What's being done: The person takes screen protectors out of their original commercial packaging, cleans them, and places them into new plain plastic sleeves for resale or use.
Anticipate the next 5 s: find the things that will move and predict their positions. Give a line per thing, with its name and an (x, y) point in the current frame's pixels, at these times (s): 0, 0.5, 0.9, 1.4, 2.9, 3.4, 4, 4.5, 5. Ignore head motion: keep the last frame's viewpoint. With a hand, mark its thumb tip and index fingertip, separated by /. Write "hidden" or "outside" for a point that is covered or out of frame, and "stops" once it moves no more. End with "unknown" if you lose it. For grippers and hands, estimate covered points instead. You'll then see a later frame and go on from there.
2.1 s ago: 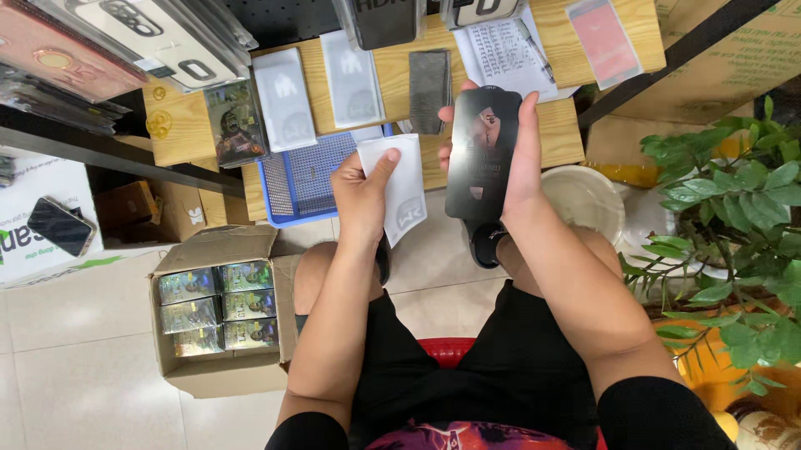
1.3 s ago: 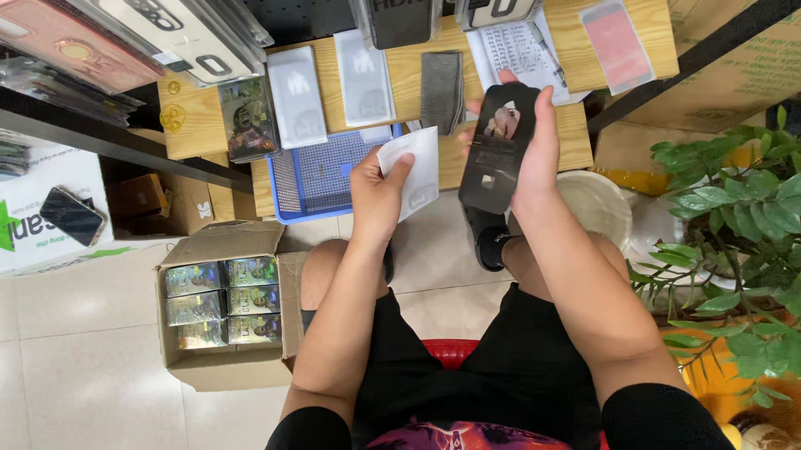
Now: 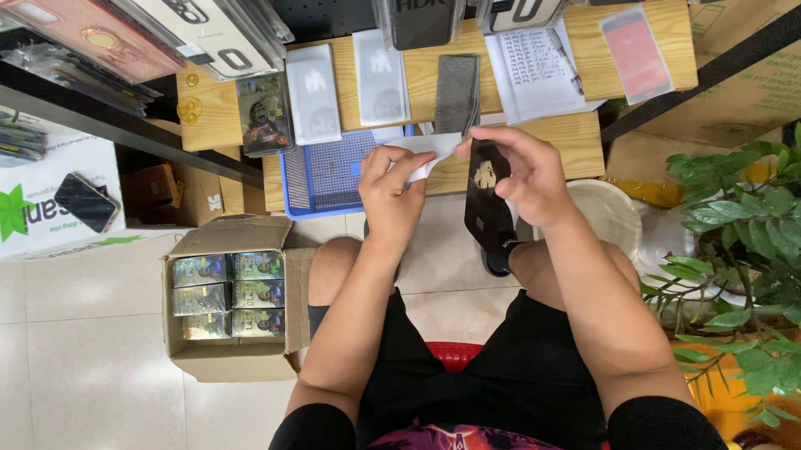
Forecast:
black glass screen protector with gorilla print: (488, 194) (485, 199) (480, 202) (474, 200) (561, 120) (539, 130) (541, 131) (526, 143) (527, 154)
white translucent sleeve: (424, 153) (429, 153) (431, 159) (435, 169) (442, 163) (442, 159) (454, 171) (483, 184) (490, 236)
left hand: (422, 162)/(433, 157) (424, 164)/(437, 158) (423, 164)/(437, 155) (428, 170)/(440, 163) (448, 166)/(441, 167) (435, 169)/(443, 155) (449, 175)/(466, 160) (477, 182)/(462, 200) (486, 194)/(495, 211)
right hand: (495, 193)/(472, 133) (479, 200)/(464, 141) (475, 210)/(460, 148) (464, 214)/(455, 150) (659, 93)/(600, 82) (623, 97)/(585, 86) (593, 102)/(595, 87) (598, 116)/(572, 79) (617, 101)/(551, 85)

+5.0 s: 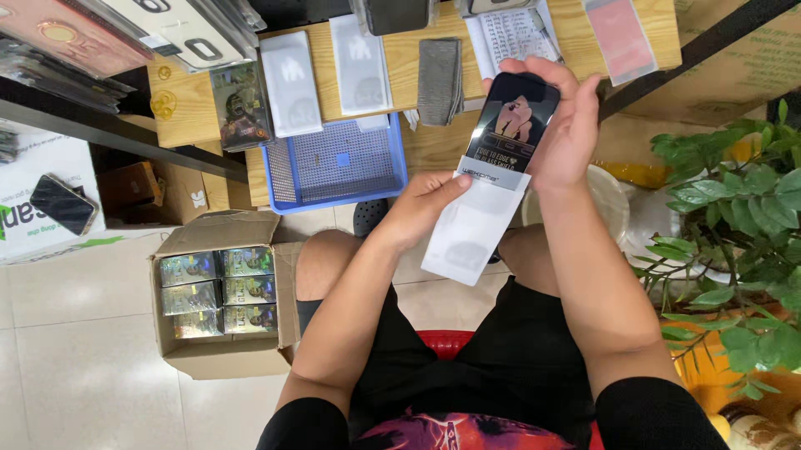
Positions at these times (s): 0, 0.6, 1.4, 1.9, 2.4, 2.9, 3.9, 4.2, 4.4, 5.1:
white translucent sleeve: (473, 222) (457, 206) (444, 196) (441, 182) (439, 179) (434, 184) (399, 139) (421, 124) stops
left hand: (468, 180)/(478, 197) (436, 146)/(458, 159) (445, 155)/(445, 151) (450, 174)/(443, 150) (447, 171)/(440, 149) (445, 172)/(440, 149) (365, 124)/(358, 120) (387, 132)/(374, 122) (416, 136)/(388, 124) (404, 133)/(385, 129)
right hand: (594, 80)/(528, 66) (487, 114)/(446, 133) (452, 154)/(452, 138) (458, 151)/(456, 145) (451, 163)/(443, 134) (450, 155)/(447, 150) (444, 181)/(439, 174) (455, 121)/(463, 121) (441, 133)/(466, 118) (444, 128)/(463, 119)

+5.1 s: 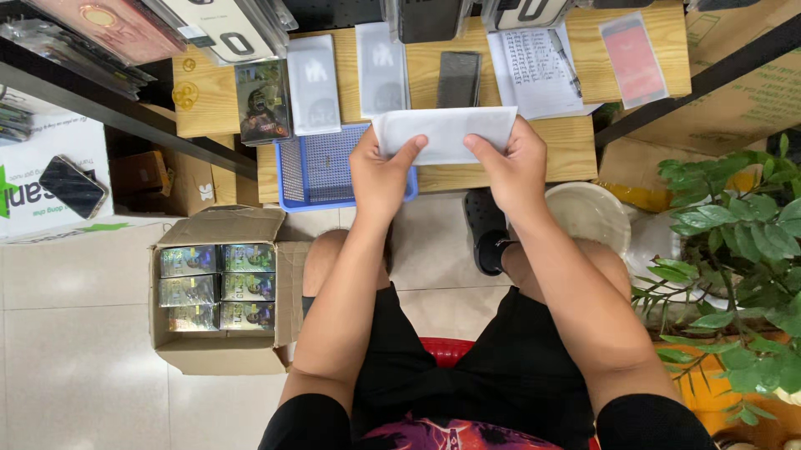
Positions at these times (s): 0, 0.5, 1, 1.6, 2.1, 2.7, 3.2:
white translucent sleeve: (444, 135) (440, 132) (446, 132) (449, 138) (449, 140) (440, 131) (438, 100)
left hand: (426, 138)/(407, 133) (403, 130)/(401, 130) (383, 125)/(401, 120) (448, 152)/(424, 139) (442, 146)/(421, 140) (407, 135)/(407, 131) (402, 136)/(381, 116)
right hand: (465, 136)/(484, 129) (484, 134)/(482, 129) (480, 130)/(479, 119) (454, 147)/(480, 134) (454, 144)/(475, 138) (479, 131)/(473, 135) (451, 141)/(451, 116)

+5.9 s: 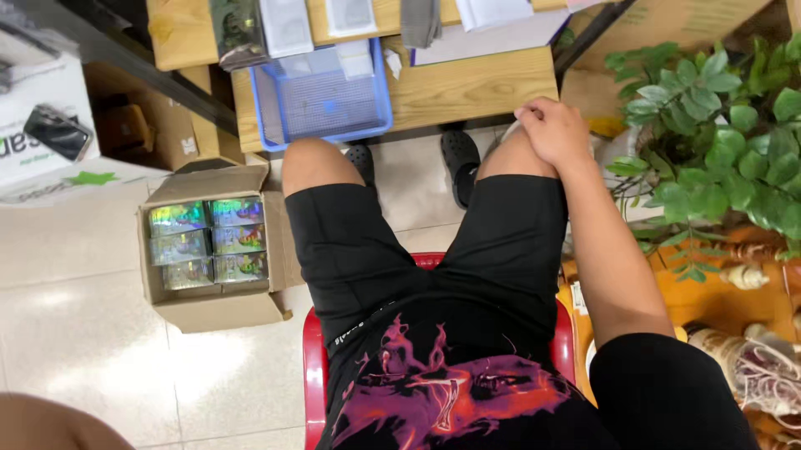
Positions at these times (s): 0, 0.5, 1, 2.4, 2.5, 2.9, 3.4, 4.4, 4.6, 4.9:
white translucent sleeve: (287, 22) (287, 22) (287, 22) (317, 15) outside outside outside (377, 10) (385, 9) (375, 7)
right hand: (518, 111)/(522, 109) (523, 121)/(522, 118) (498, 124)/(494, 130) (484, 105)/(503, 101) (468, 69)/(490, 70) outside/(437, 4) (404, 46)/(401, 58) (399, 76)/(398, 86) stops

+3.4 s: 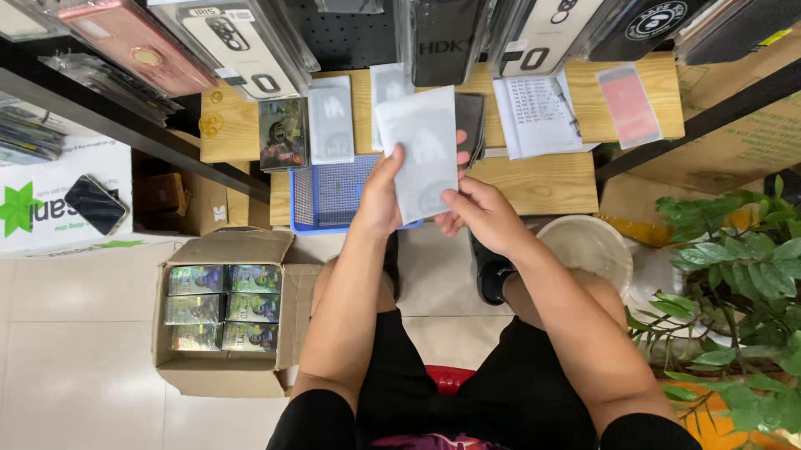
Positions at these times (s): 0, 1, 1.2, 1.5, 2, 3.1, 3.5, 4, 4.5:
white translucent sleeve: (421, 153) (418, 175) (427, 168) (419, 167) (500, 238) (482, 248) (458, 239) (444, 222) (437, 216)
black glass screen protector with gorilla print: hidden (416, 102) (425, 93) (416, 89) (527, 182) (525, 187) (486, 211) (473, 200) (467, 200)
left hand: (410, 140)/(441, 127) (393, 157)/(461, 163) (400, 150)/(468, 160) (391, 149)/(460, 155) (486, 213)/(524, 233) (479, 207)/(517, 221) (462, 187)/(515, 208) (446, 186)/(499, 187) (442, 187)/(487, 192)
right hand: (445, 193)/(440, 201) (436, 227)/(435, 234) (440, 216)/(439, 225) (439, 222)/(438, 230) (575, 205)/(513, 137) (601, 147)/(546, 113) (535, 163)/(492, 142) (536, 171)/(520, 120) (495, 200)/(488, 141)

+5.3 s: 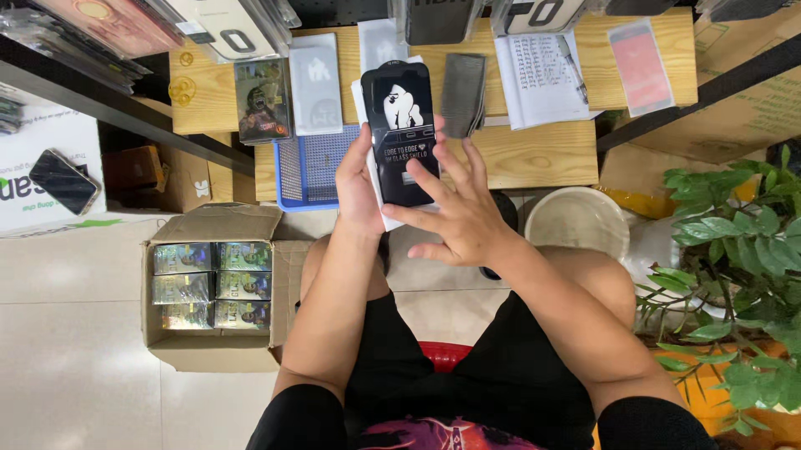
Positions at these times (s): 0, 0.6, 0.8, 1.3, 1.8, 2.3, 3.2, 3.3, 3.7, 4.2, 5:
white translucent sleeve: (370, 156) (430, 184) (426, 181) (403, 171) (450, 159) (445, 151) (415, 174) (399, 175) (378, 188) (399, 203) (424, 192)
black glass screen protector with gorilla print: (402, 134) (462, 178) (462, 175) (433, 155) (472, 184) (468, 179) (446, 159) (429, 149) (389, 128) (384, 127) (455, 162)
left hand: (365, 118)/(429, 116) (437, 162)/(482, 176) (434, 161)/(483, 160) (400, 130)/(448, 138) (450, 160)/(487, 186) (447, 159)/(474, 147) (417, 141)/(459, 139) (397, 128)/(447, 129) (353, 114)/(417, 105) (351, 114)/(407, 102) (423, 137)/(475, 142)
right hand: (406, 259)/(382, 213) (497, 181)/(479, 121) (503, 183)/(505, 110) (421, 244)/(397, 194) (493, 186)/(477, 123) (475, 184)/(472, 118) (436, 216)/(419, 158) (418, 230)/(398, 179) (405, 253)/(382, 209) (454, 219)/(434, 166) (502, 161)/(490, 96)

